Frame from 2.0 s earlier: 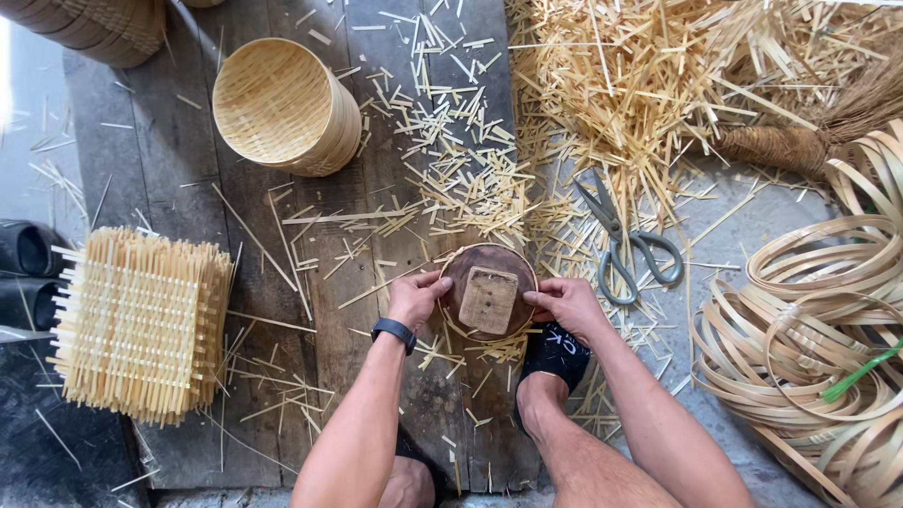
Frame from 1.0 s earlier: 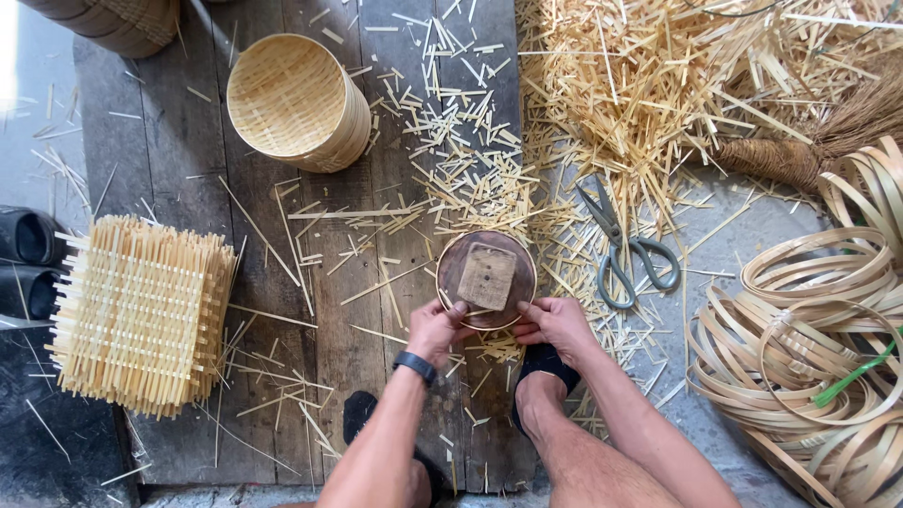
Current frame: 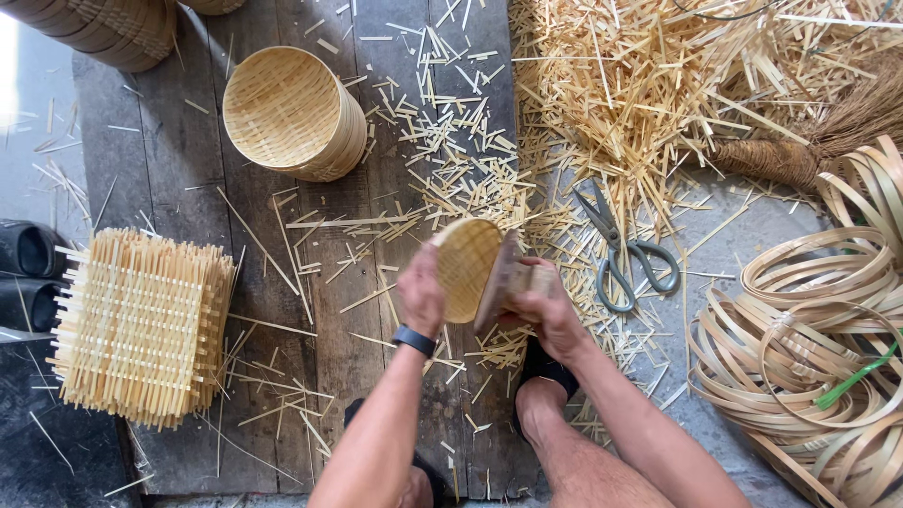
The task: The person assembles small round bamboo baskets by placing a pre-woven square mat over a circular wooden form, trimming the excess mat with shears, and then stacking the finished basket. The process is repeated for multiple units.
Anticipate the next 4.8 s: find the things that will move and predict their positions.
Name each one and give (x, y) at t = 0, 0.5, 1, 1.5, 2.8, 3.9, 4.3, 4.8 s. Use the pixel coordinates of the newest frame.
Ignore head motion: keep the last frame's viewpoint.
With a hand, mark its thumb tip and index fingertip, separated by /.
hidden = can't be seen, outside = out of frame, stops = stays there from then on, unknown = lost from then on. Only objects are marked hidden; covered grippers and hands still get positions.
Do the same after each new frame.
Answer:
round wooden form with block handle: (505, 284) (616, 281) (614, 276) (613, 278) (555, 285) (476, 272) (472, 267) hidden
small round bamboo basket: (466, 270) (428, 268) (431, 234) (418, 179) (266, 102) stops
woven bamboo mat (basket body): (134, 327) (134, 327) (134, 327) (134, 327) (134, 327) (131, 323) outside (468, 287)
left hand: (426, 246)/(441, 256) (449, 255)/(417, 234) (451, 287)/(446, 266) (416, 251)/(428, 235) (440, 257)/(425, 238) (186, 333)/(157, 318) outside (473, 363)/(487, 337)
right hand: (516, 302)/(525, 259) (596, 295)/(650, 251) (595, 292)/(647, 249) (595, 290)/(646, 249) (583, 294)/(570, 244) (500, 303)/(501, 295) (519, 289)/(515, 290) (515, 284)/(518, 264)

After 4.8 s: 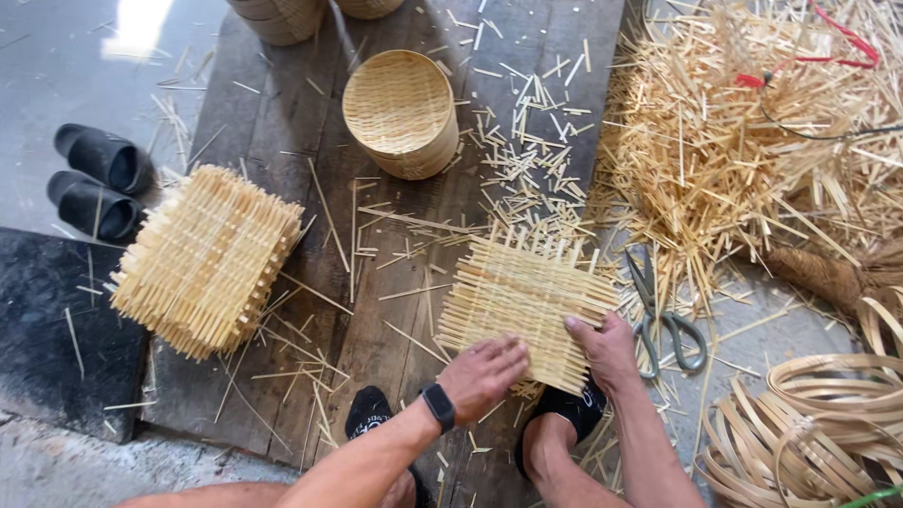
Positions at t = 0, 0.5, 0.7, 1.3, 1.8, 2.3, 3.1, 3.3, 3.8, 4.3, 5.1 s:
woven bamboo mat (basket body): (525, 306) (520, 297) (518, 295) (545, 299) stops
thin bamboo rim ring: (848, 471) (848, 471) (848, 471) (736, 428) (649, 394) (592, 461) (560, 325) (559, 342) (548, 291) (542, 287) (538, 294)
left hand: (510, 377)/(532, 355) (472, 291)/(464, 279) (471, 290)/(459, 275) (449, 267)/(411, 238) (647, 385)/(661, 357) (575, 343)/(581, 413) (481, 274)/(492, 305) (521, 293)/(504, 320) (491, 265)/(489, 263) (496, 271)/(494, 264) (495, 280)/(488, 272)
right hand: (565, 317)/(569, 303) (558, 309)/(570, 304) (561, 303)/(573, 296) (811, 491)/(856, 497) outside/(765, 488) (568, 464)/(587, 450) (685, 339)/(641, 351) (644, 331)/(647, 375) (609, 303)/(604, 297) (594, 296)/(600, 289) (592, 304)/(596, 298)

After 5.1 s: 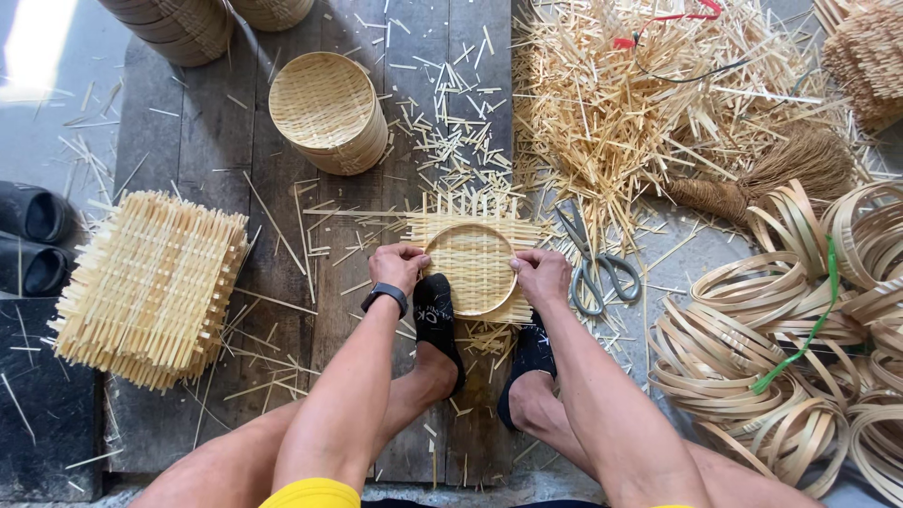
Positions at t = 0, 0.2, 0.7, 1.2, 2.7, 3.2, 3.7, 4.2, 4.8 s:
woven bamboo mat (basket body): (471, 264) (471, 264) (471, 264) (485, 231) (478, 282) (461, 264) (460, 262) (470, 261) (475, 274)
thin bamboo rim ring: (470, 270) (471, 269) (468, 268) (476, 249) hidden (456, 272) (457, 269) (468, 271) (470, 281)
large grey metal shears: (593, 260) (593, 260) (593, 260) (593, 260) (593, 260) (580, 279) (518, 289) (537, 281) (537, 282)
left hand: (427, 258)/(420, 252) (427, 257)/(422, 251) (426, 256)/(421, 248) (471, 210)/(471, 207) (455, 319)/(460, 314) (484, 288)/(428, 245) (480, 299)/(444, 236) (494, 298)/(461, 241) (477, 314)/(475, 246)
right hand: (516, 262)/(519, 257) (516, 261)/(519, 254) (510, 258)/(514, 252) (452, 288)/(452, 240) (621, 307)/(624, 299) (575, 318)/(583, 307) (503, 305)/(513, 318) (539, 299)/(567, 288) (555, 289)/(564, 283)

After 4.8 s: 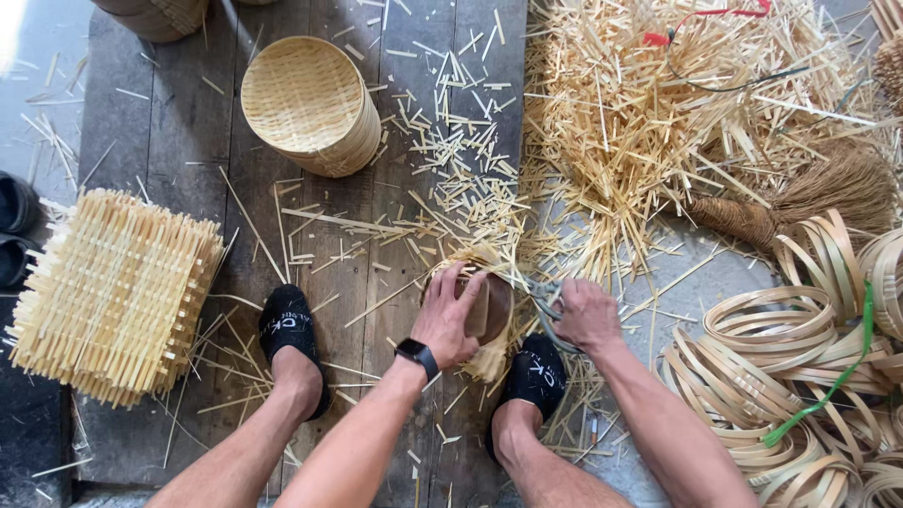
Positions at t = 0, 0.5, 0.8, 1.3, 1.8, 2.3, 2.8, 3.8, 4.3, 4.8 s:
left hand: (474, 336)/(475, 267) (466, 319)/(461, 267) (466, 328)/(477, 275) (454, 326)/(483, 278) (484, 325)/(459, 264) (493, 311)/(447, 265) (481, 337)/(475, 272) (482, 333)/(481, 271) (472, 337)/(465, 269) (454, 339)/(484, 289)
right hand: (562, 304)/(573, 298) (559, 303)/(569, 296) (551, 304)/(565, 290) (549, 298)/(565, 291) (548, 303)/(568, 293) (543, 323)/(574, 312) (547, 316)/(571, 297) (551, 309)/(568, 300) (557, 300)/(567, 293) (558, 304)/(571, 293)

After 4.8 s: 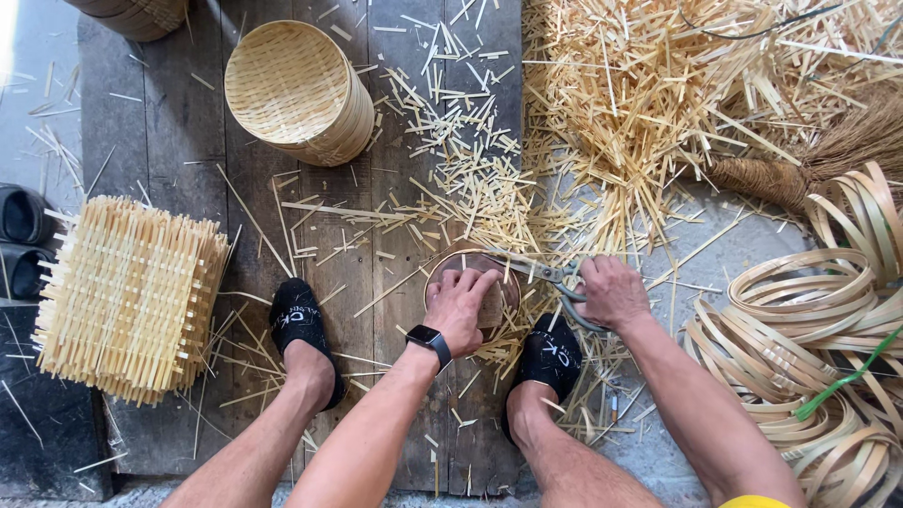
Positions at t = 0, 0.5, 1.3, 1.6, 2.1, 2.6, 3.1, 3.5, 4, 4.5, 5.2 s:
round wooden form with block handle: (473, 289) (476, 295) (489, 313) (485, 310) (478, 312) (473, 292) (484, 304) (495, 302) (607, 285) (611, 295) (613, 294)
woven bamboo mat (basket body): (473, 289) (476, 295) (490, 310) (487, 309) (479, 313) (473, 293) (471, 297) (486, 287) (432, 287) (437, 205) (262, 72)
thin bamboo rim ring: (473, 294) (476, 297) (490, 310) (487, 309) (479, 313) (473, 293) (471, 297) (486, 287) (432, 287) (437, 205) (262, 72)
large grey metal shears: (557, 277) (593, 256) (624, 257) stops
left hand: (469, 328)/(497, 276) (476, 338)/(506, 291) (491, 267)/(481, 262) (456, 245)/(457, 255) (446, 298)/(434, 292) (449, 314)/(453, 311) (460, 312)/(455, 285) (460, 284)/(467, 270) (425, 261)/(405, 247) (409, 259)/(431, 246) (283, 142)/(301, 123)
right hand: (579, 286)/(593, 273) (600, 278)/(622, 279) (522, 304)/(526, 302) (519, 308)/(530, 300) (518, 309)/(522, 308) (508, 307)/(507, 319) (514, 299)/(528, 276) (501, 305)/(509, 289) (585, 296)/(636, 268) (594, 299)/(625, 276) (595, 302)/(627, 276)

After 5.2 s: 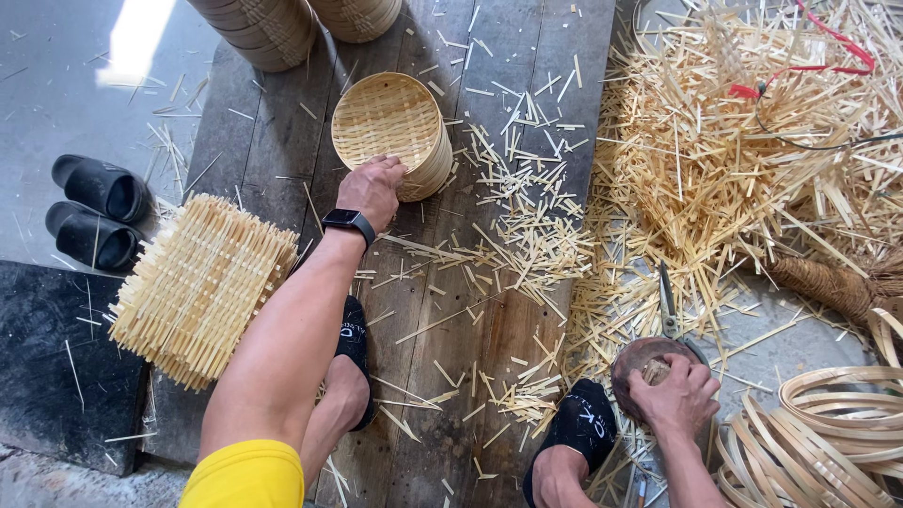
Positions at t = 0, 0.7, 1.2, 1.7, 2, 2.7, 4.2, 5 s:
round wooden form with block handle: (655, 375) (537, 335) (521, 326) (524, 331) (522, 329) hidden hidden hidden
woven bamboo mat (basket body): (385, 124) (402, 112) stops
thin bamboo rim ring: (385, 124) (402, 112) stops
square woven bamboo mat: (200, 288) (200, 288) (209, 277) (220, 276) (130, 179) (517, 327) (543, 316) (543, 316)
bundle of bamboo rings with green tie: (825, 437) (825, 437) (825, 437) (825, 437) (825, 437) (825, 437) outside outside
left hand: (386, 180)/(404, 168) (492, 318)/(489, 304) (276, 311)/(223, 267) (260, 303)/(225, 270) (162, 256)/(149, 232) (467, 324)/(440, 295) (445, 273)/(424, 254) (440, 274)/(426, 257)
right hand: (635, 381)/(671, 361) (559, 336)/(564, 328) (564, 359)/(554, 361) (567, 365)/(559, 367) (583, 354)/(569, 354) (568, 345)/(568, 331) outside outside

